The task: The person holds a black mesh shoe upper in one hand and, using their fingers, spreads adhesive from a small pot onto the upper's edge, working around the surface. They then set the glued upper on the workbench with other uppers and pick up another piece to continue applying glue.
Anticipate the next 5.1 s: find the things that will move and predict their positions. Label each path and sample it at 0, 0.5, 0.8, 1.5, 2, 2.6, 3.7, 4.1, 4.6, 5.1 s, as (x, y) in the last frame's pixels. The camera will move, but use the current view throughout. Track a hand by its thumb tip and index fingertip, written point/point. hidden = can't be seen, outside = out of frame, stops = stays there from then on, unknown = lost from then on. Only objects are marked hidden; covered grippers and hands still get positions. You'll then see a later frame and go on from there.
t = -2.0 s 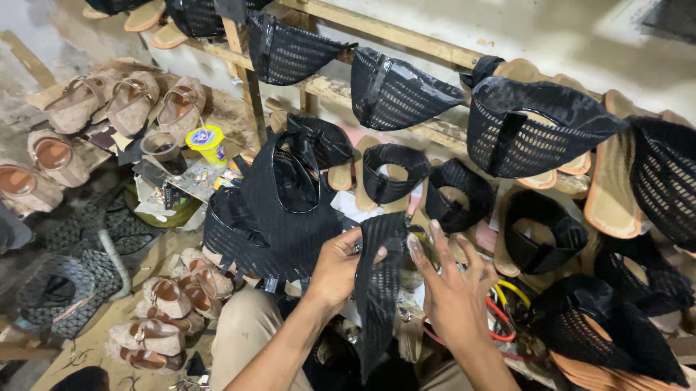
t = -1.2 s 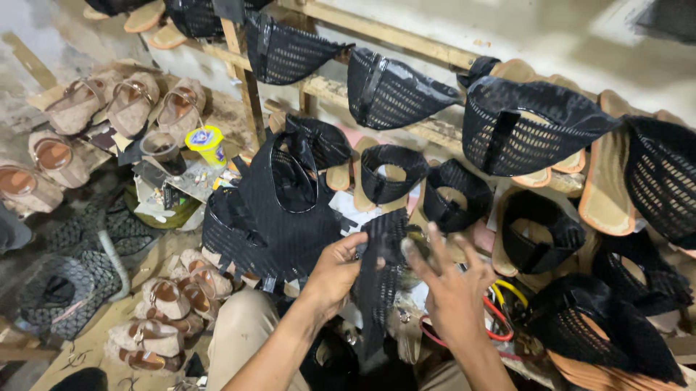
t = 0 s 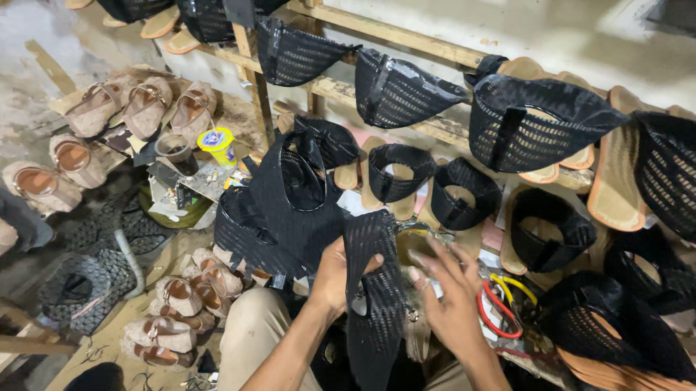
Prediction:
black mesh shoe upper: (375, 288) (363, 288) (374, 286) (377, 287) (366, 300) (378, 290) (371, 289) (368, 284) (360, 279) (353, 265)
left hand: (383, 258)/(380, 239) (377, 257)/(373, 228) (381, 259)/(377, 227) (384, 259)/(375, 234) (380, 278)/(376, 254) (377, 265)/(366, 263) (380, 275)/(365, 268) (373, 264)/(368, 251) (365, 258)/(360, 244) (365, 261)/(362, 260)
right hand: (418, 278)/(415, 259) (430, 294)/(405, 268) (432, 291)/(405, 249) (408, 282)/(424, 244) (432, 287)/(401, 258) (399, 288)/(428, 243) (427, 290)/(403, 253) (429, 301)/(404, 256) (427, 305)/(400, 267) (414, 273)/(425, 242)

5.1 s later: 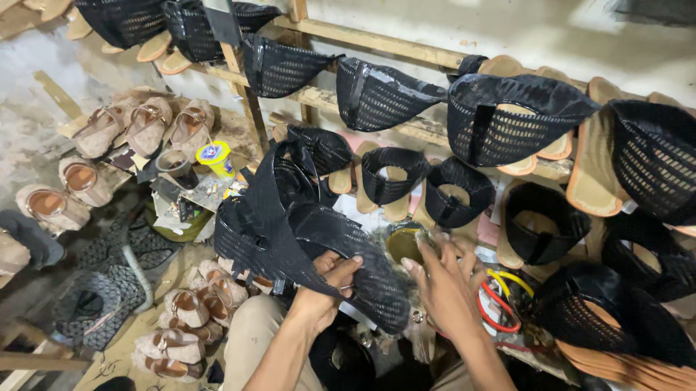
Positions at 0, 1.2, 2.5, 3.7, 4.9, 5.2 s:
black mesh shoe upper: (350, 266) (338, 262) (322, 266) (315, 279) (319, 275) (333, 273)
left hand: (361, 262)/(359, 261) (365, 270)/(369, 265) (362, 271)/(369, 267) (354, 264)/(352, 287) (343, 247)/(358, 260) (366, 257)/(373, 262)
right hand: (410, 271)/(419, 240) (411, 292)/(403, 266) (414, 283)/(408, 262) (415, 262)/(419, 259) (410, 286)/(407, 256) (409, 279)/(411, 250)

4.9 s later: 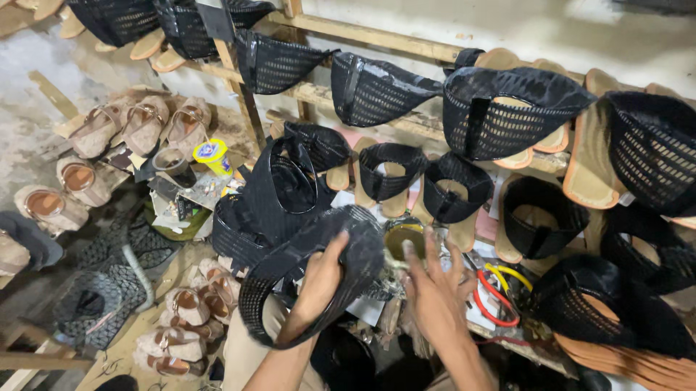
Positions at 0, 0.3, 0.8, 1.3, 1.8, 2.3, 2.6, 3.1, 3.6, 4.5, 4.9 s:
black mesh shoe upper: (318, 272) (331, 269) (326, 268) (345, 269) (353, 282) (359, 284) (351, 278) (350, 279) (355, 281) (354, 274) (352, 272)
left hand: (341, 242)/(356, 256) (364, 253)/(371, 257) (357, 252)/(362, 261) (364, 241)/(373, 248) (360, 257)/(339, 268) (372, 269)/(361, 269) (365, 260)/(349, 268) (357, 256)/(336, 263) (365, 262)/(351, 255) (369, 271)/(354, 262) (365, 263)/(356, 258)
right hand: (409, 280)/(406, 251) (407, 274)/(409, 245) (414, 290)/(391, 252) (406, 279)/(418, 241) (407, 265)/(409, 242) (413, 278)/(400, 244) (421, 288)/(396, 255) (415, 301)/(387, 263) (420, 295)/(402, 254) (412, 288)/(391, 249) (419, 301)/(386, 267)

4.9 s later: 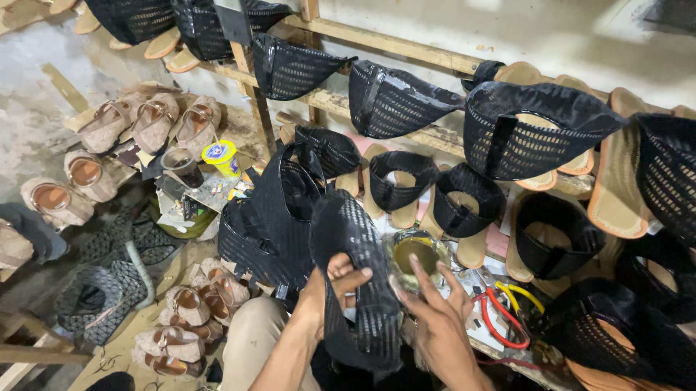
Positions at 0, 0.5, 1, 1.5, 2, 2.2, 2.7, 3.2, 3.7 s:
black mesh shoe upper: (359, 282) (368, 281) (368, 276) (354, 261) (359, 253) (353, 245) (363, 261) (369, 282) (365, 270)
left hand: (372, 274)/(363, 268) (370, 277)/(373, 274) (377, 280)/(380, 274) (364, 267)/(357, 259) (372, 260)/(373, 261) (364, 256)/(366, 258) (370, 270)/(377, 250) (383, 297)/(385, 268) (380, 295)/(389, 262)
right hand: (426, 316)/(395, 279) (421, 298)/(428, 266) (427, 314)/(398, 267) (421, 273)/(425, 263) (426, 308)/(400, 274) (428, 322)/(396, 297) (431, 329)/(397, 304) (435, 299)/(411, 270) (428, 323)/(399, 296)

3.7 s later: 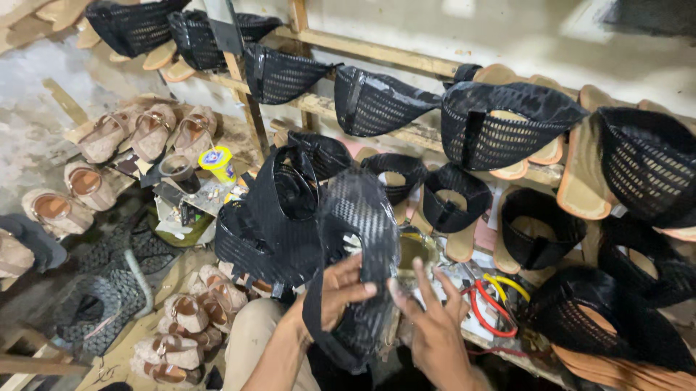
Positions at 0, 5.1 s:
black mesh shoe upper: (357, 266) outside
left hand: (372, 289)/(380, 258) outside

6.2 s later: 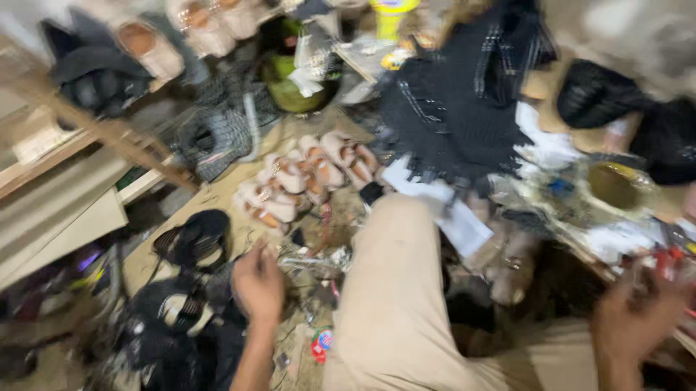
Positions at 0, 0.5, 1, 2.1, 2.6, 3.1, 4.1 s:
black mesh shoe upper: (478, 92) (461, 80) (486, 52) (499, 117) (402, 168) (477, 223) (519, 202)
left hand: (272, 255)/(266, 244) (497, 105)/(490, 93) (516, 42)/(504, 38) (511, 93)/(527, 93) (503, 176)/(510, 152) (536, 172)/(533, 155) (548, 188)/(555, 164)
right hand: (623, 275)/(656, 268) (634, 274)/outside (593, 233)/(670, 201) (578, 145)/outside (609, 186)/(646, 149) (626, 212)/(626, 201) (613, 232)/(604, 199)

